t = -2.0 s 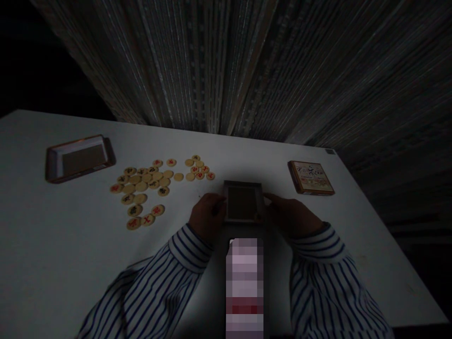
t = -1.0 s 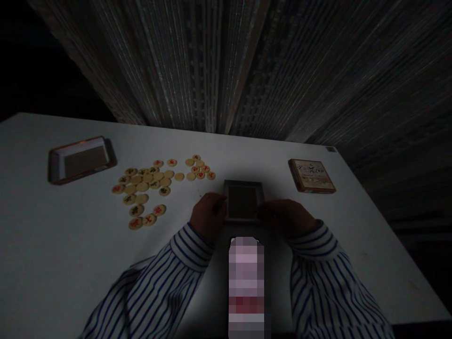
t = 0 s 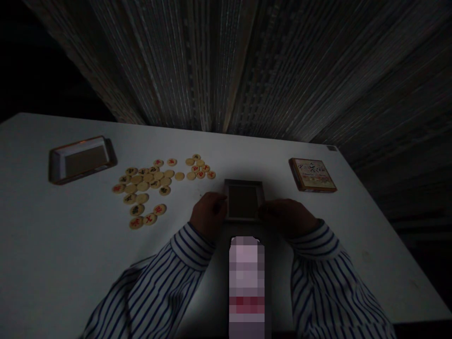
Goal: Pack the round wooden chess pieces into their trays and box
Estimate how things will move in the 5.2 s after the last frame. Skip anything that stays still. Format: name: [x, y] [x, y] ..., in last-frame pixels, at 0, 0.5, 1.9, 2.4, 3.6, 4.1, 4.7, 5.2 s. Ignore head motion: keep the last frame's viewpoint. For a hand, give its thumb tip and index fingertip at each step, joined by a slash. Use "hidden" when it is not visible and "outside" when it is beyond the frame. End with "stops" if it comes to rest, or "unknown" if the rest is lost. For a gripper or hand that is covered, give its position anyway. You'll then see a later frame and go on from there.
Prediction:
round wooden chess piece with black character: [197, 156] [197, 156] [197, 156] [197, 156] [197, 156] hidden hidden [192, 147]
left hand: [223, 203]/[227, 198] [224, 203]/[227, 198] [223, 203]/[226, 198] [223, 203]/[226, 197] [178, 153]/[181, 153] [181, 153]/[187, 150] [177, 151]/[183, 145] [178, 144]/[183, 142]
right hand: [261, 213]/[259, 214] [261, 212]/[259, 212] [265, 208]/[261, 206] [263, 209]/[260, 208] [252, 174]/[245, 174] [204, 160]/[203, 156] [193, 158]/[197, 158] [189, 150]/[190, 145]

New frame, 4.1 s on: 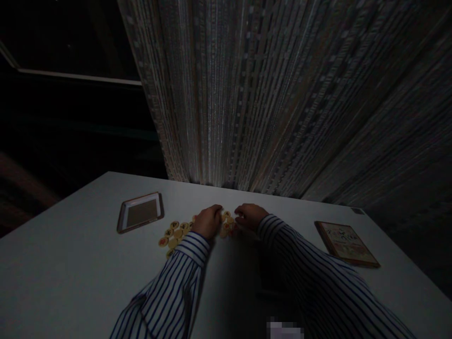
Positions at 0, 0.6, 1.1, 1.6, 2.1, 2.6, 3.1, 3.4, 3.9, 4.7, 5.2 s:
round wooden chess piece with black character: hidden hidden [227, 207] [231, 207] [244, 211] [260, 227] [268, 240] [271, 247] [275, 258] hidden hidden
left hand: [219, 212]/[223, 208] [216, 210]/[219, 204] [218, 206]/[221, 202] [229, 206]/[231, 203] [242, 212]/[243, 201] [261, 235]/[259, 216] [275, 243]/[267, 235] [274, 246]/[269, 241] [276, 258]/[276, 253] [273, 263]/[274, 259] [273, 265]/[274, 260]
right hand: [237, 219]/[235, 214] [226, 215]/[227, 214] [227, 211]/[226, 205] [233, 214]/[231, 206] [248, 216]/[244, 209] [267, 229]/[262, 224] [277, 246]/[269, 241] [279, 255]/[270, 246] [285, 268]/[277, 258] [278, 274]/[270, 264] [279, 275]/[271, 267]

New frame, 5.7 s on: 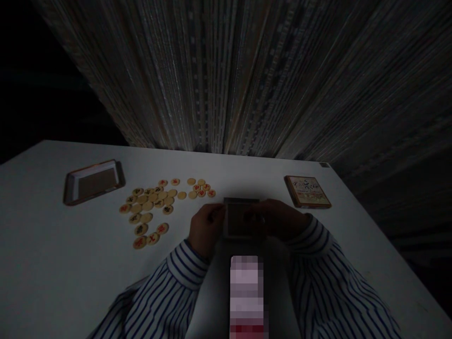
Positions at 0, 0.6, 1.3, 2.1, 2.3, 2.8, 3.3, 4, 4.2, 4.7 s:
right hand: [249, 225]/[244, 223] [249, 228]/[249, 228] [247, 231]/[248, 231] [249, 229]/[250, 234] [250, 229]/[250, 235] [248, 231]/[247, 234] [249, 230]/[247, 235] [254, 227]/[249, 233] [255, 227]/[251, 233] [256, 228]/[255, 232]

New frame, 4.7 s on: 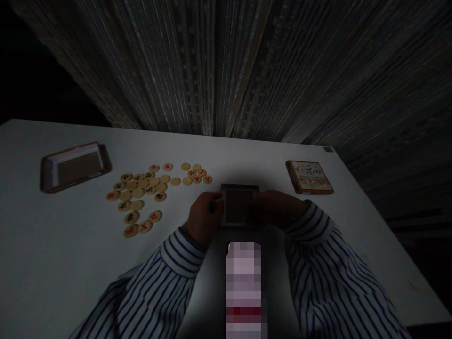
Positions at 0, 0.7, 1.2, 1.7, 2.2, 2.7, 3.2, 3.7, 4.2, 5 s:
left hand: [221, 202]/[221, 195] [221, 202]/[221, 195] [222, 202]/[221, 195] [222, 201]/[222, 195] [222, 200]/[220, 194] [220, 199]/[219, 195] [219, 200]/[220, 196] [217, 200]/[219, 200] [214, 202]/[214, 202] [178, 219]/[182, 210]
right hand: [255, 214]/[253, 219] [249, 217]/[246, 220] [249, 217]/[247, 221] [250, 217]/[246, 220] [252, 206]/[249, 208] [262, 198]/[256, 196] [268, 201]/[263, 198] [268, 200]/[263, 199] [269, 200]/[265, 199] [264, 202]/[259, 199]

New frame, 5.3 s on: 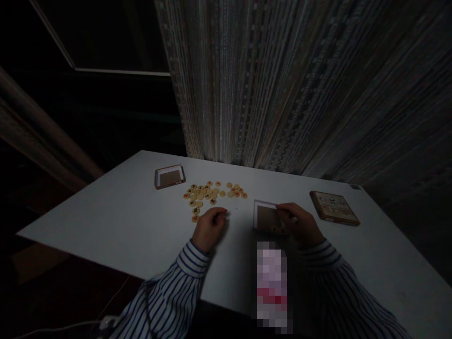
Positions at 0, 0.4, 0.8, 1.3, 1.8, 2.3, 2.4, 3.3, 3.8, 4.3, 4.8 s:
round wooden chess piece with black character: [196, 210] [196, 210] [196, 210] [196, 210] [196, 210] [196, 210] [196, 210] [193, 204] stops
left hand: [224, 216]/[227, 212] [209, 216]/[210, 212] [189, 209]/[188, 207] [184, 205]/[185, 201] [182, 205]/[187, 202] [183, 206]/[188, 201] [183, 206]/[188, 201] [183, 205]/[187, 200] [182, 202]/[186, 200] [185, 201]/[188, 200] [187, 203]/[190, 201]
right hand: [280, 212]/[275, 209] [258, 210]/[252, 208] [242, 209]/[237, 207] [222, 209]/[221, 208] [201, 205]/[203, 204] [192, 204]/[197, 203] stops

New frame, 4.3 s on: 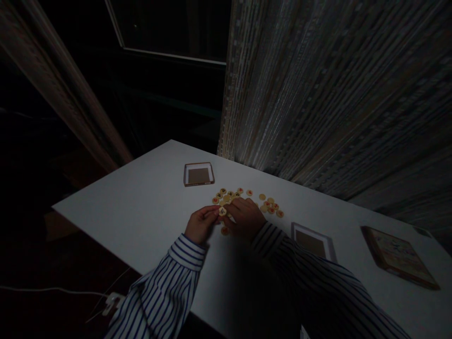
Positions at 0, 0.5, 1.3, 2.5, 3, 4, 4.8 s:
round wooden chess piece with black character: [222, 212] [227, 215] [239, 223] [270, 235] [285, 241] [303, 244] hidden
left hand: [222, 212]/[221, 208] [226, 216]/[225, 212] [238, 224]/[237, 219] [274, 236]/[269, 230] [290, 243]/[283, 236] [309, 246]/[300, 240] [316, 245]/[311, 241]
right hand: [223, 216]/[225, 210] [227, 219]/[229, 214] [241, 229]/[241, 221] [273, 242]/[272, 234] [291, 248]/[286, 237] [310, 250]/[304, 241] [317, 249]/[309, 242]

